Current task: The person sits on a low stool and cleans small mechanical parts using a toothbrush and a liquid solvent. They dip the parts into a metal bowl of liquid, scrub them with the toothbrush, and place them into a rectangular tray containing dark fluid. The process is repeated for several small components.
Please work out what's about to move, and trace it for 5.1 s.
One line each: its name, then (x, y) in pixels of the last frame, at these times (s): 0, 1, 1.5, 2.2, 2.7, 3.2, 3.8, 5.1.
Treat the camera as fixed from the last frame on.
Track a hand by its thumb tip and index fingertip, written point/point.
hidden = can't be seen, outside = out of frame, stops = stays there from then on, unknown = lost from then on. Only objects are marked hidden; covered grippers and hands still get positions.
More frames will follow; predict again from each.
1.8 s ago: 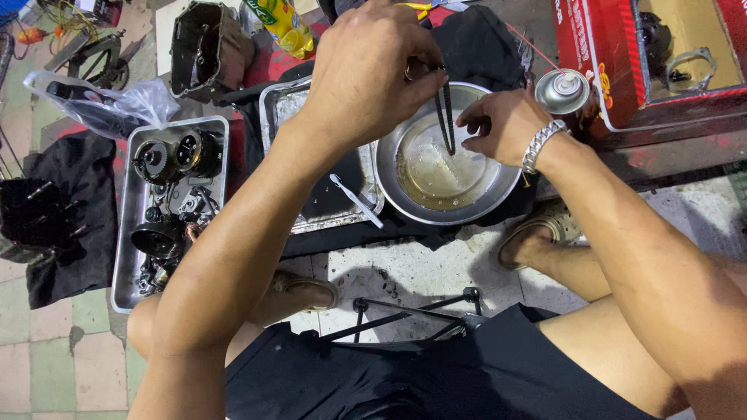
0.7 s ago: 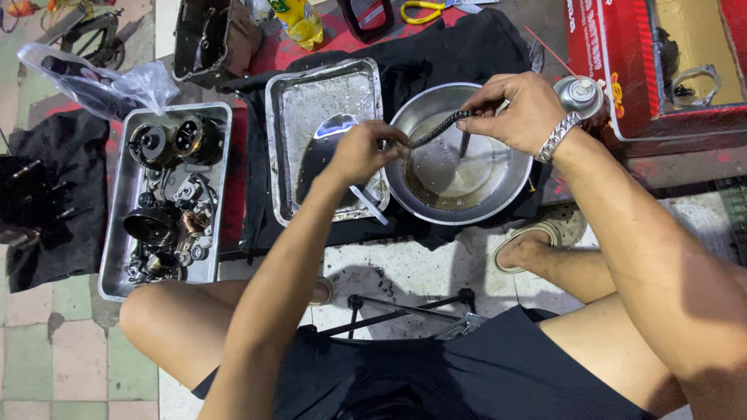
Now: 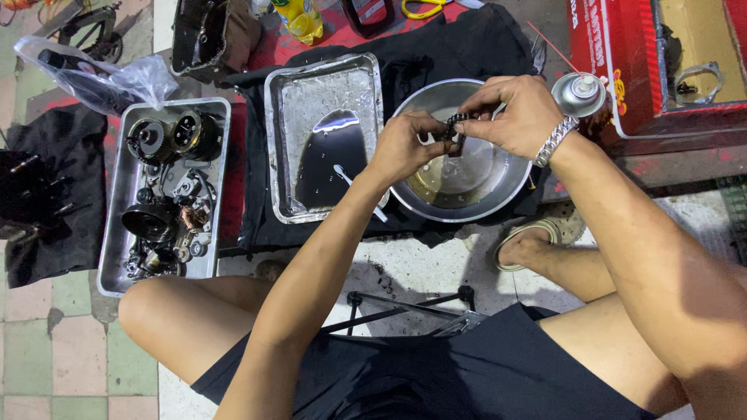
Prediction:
black metal chain: (454, 128) (453, 118) (456, 106) (440, 143) (438, 128) (434, 141) (441, 142) hidden
small metal pin: hidden hidden (495, 113) (496, 118) (494, 122) (487, 130) (482, 150) hidden
left hand: (454, 152)/(449, 135) (450, 122)/(444, 115) (452, 113)/(443, 106) (440, 148)/(429, 140) (438, 143)/(431, 131) (435, 145)/(428, 135) (436, 144)/(430, 135) (301, 200)/(214, 155)
right hand: (463, 129)/(464, 112) (490, 123)/(495, 107) (497, 122)/(496, 107) (492, 124)/(494, 111) (491, 129)/(491, 117) (487, 137)/(487, 124) (481, 159)/(480, 146) (452, 204)/(447, 200)

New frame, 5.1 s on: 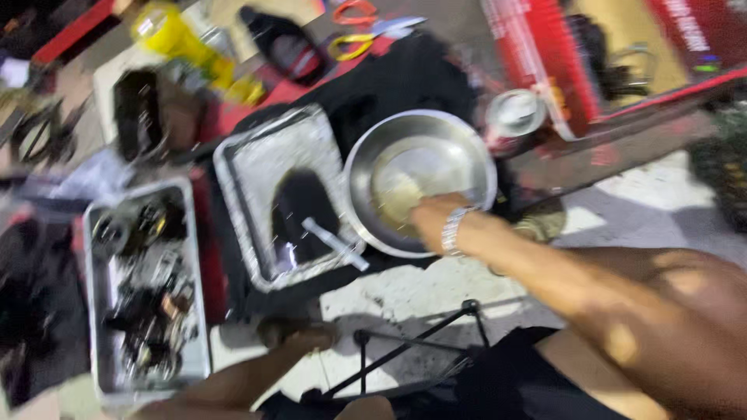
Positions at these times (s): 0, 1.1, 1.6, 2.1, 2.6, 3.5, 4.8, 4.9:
small metal pin: hidden (242, 359) (220, 347) (200, 341) hidden hidden hidden hidden
flanged metal housing: hidden hidden hidden hidden hidden (117, 302) (210, 277) (208, 270)
left hand: (204, 347)/(91, 339) (55, 370)/(44, 369) (127, 357)/(124, 353) (137, 340)/(135, 337) (165, 316)/(165, 305) (119, 307)/(118, 295) (189, 349)/(178, 307) (198, 289)/(186, 288)
right hand: (431, 233)/(426, 229) (247, 362)/(248, 351) (218, 349)/(222, 341) (198, 344)/(200, 338) (221, 337)/(224, 332) (335, 283)/(340, 270) (363, 274)/(377, 265) (366, 276)/(374, 264)

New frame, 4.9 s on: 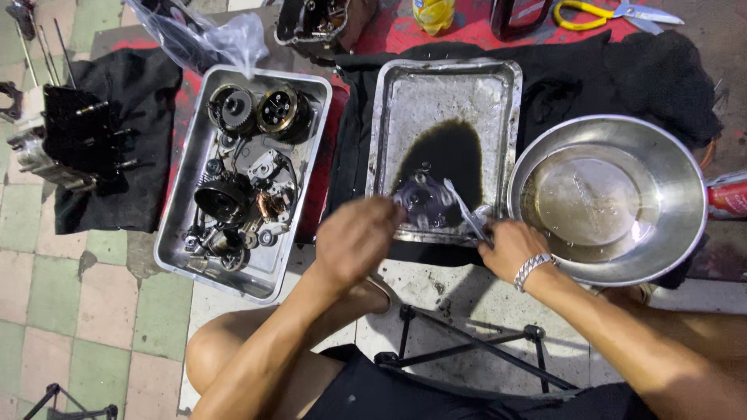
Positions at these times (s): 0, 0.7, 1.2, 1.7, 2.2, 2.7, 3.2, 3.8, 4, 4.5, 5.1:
white toothbrush: (467, 213) (464, 211) (463, 207) (465, 208) (470, 204) (460, 199) (459, 203) (459, 204) (456, 207) (457, 204) (464, 201)
flanged metal housing: (423, 201) (406, 206) hidden hidden hidden (411, 210) stops
small metal ring: (425, 203) (436, 198) (439, 197) (433, 195) (425, 187) (436, 185) (436, 189) (431, 186) (429, 181) stops
left hand: (404, 215)/(401, 211) (393, 213)/(390, 201) (436, 209)/(436, 194) (432, 210)/(435, 185) (430, 195)/(423, 178) (429, 187)/(429, 186) (430, 186)/(432, 186) (427, 185)/(426, 184) (424, 181)/(424, 180) (421, 182)/(421, 179) (415, 170)/(413, 173)
right hand: (483, 246)/(490, 237) (482, 246)/(484, 238) (477, 248)/(483, 236) (478, 247)/(483, 235) (479, 245)/(480, 232) (476, 245)/(480, 226) (475, 251)/(476, 230) (477, 251)/(479, 231) (473, 256)/(472, 233) (471, 254)/(473, 233) (477, 248)/(482, 231)

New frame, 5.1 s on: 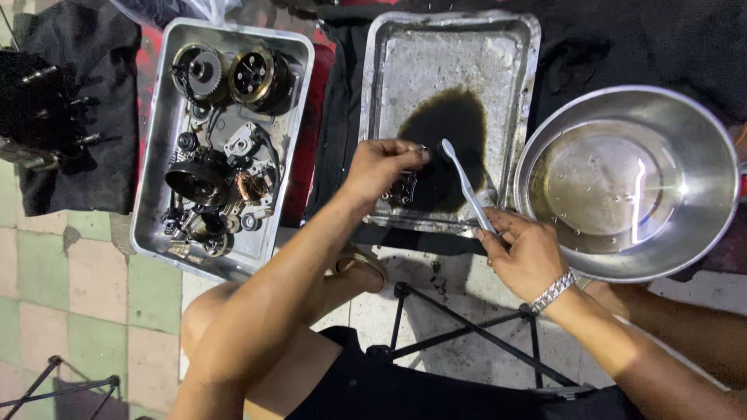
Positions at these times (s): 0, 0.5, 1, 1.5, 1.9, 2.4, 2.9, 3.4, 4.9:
small metal ring: (421, 152) (430, 160) (445, 162) (446, 161) (451, 164) (461, 189) (466, 193) (468, 193) (416, 147)
left hand: (409, 141)/(406, 144) (433, 171)/(429, 159) (445, 170)/(441, 156) (446, 172)/(441, 155) (447, 174)/(442, 157) (454, 202)/(451, 177) (458, 210)/(461, 188) (459, 212)/(463, 188) (411, 150)/(404, 137)
right hand: (479, 233)/(484, 211) (488, 226)/(492, 203) (476, 224)/(481, 157) (473, 219)/(479, 152) (471, 219)/(488, 156) (477, 205)/(462, 188) (471, 210)/(470, 187) (473, 211)/(471, 188) (478, 212)/(481, 194)

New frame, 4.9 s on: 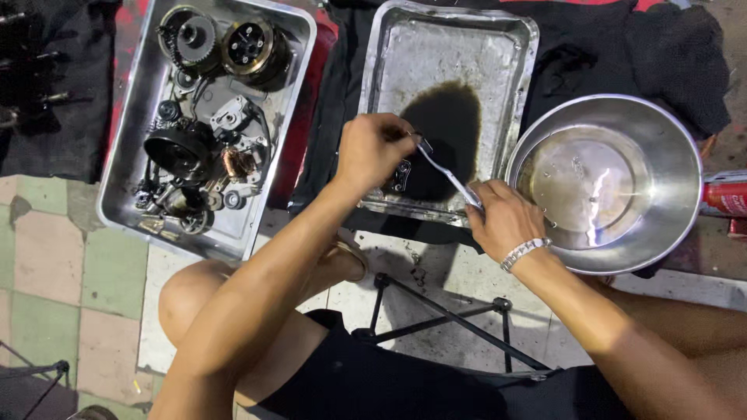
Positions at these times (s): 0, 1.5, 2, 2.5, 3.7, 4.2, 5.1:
small metal ring: (419, 141) (421, 131) (441, 141) (427, 135) (425, 136) stops
left hand: (414, 144)/(407, 131) (418, 136)/(420, 134) (432, 144)/(436, 143) (423, 135)/(427, 136) (422, 139)/(424, 134) (420, 137)/(421, 132) (418, 136)/(418, 132)

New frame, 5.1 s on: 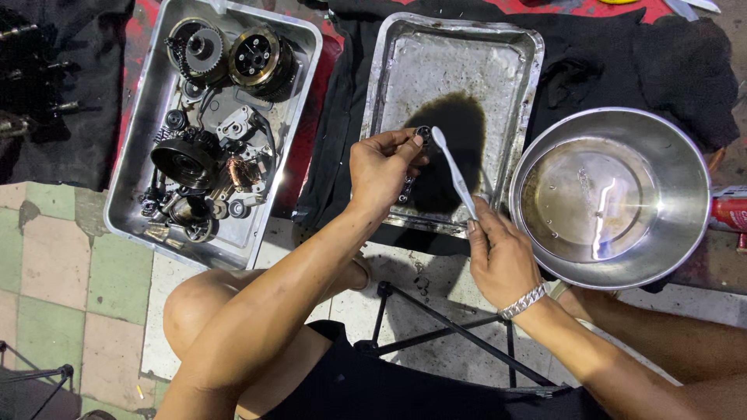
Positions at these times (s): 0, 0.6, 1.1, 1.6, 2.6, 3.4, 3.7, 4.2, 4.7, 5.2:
small metal ring: (423, 135) (423, 139) (429, 148) (428, 144) (418, 126) (420, 126) (419, 121) (415, 122) (423, 131) (425, 137)
left hand: (420, 139)/(420, 134) (417, 138)/(420, 135) (423, 142)/(426, 140) (419, 138)/(424, 137) (412, 130)/(416, 122) (420, 129)/(422, 126) (419, 123)/(419, 121) (410, 124)/(411, 118) (417, 135)/(417, 123) (419, 135)/(420, 124)
right hand: (473, 225)/(477, 197) (483, 214)/(481, 184) (494, 208)/(491, 176) (490, 211)/(488, 178) (487, 215)/(485, 184) (483, 216)/(480, 182) (479, 216)/(477, 184) (475, 221)/(476, 190) (481, 217)/(482, 185) (479, 218)/(481, 183)

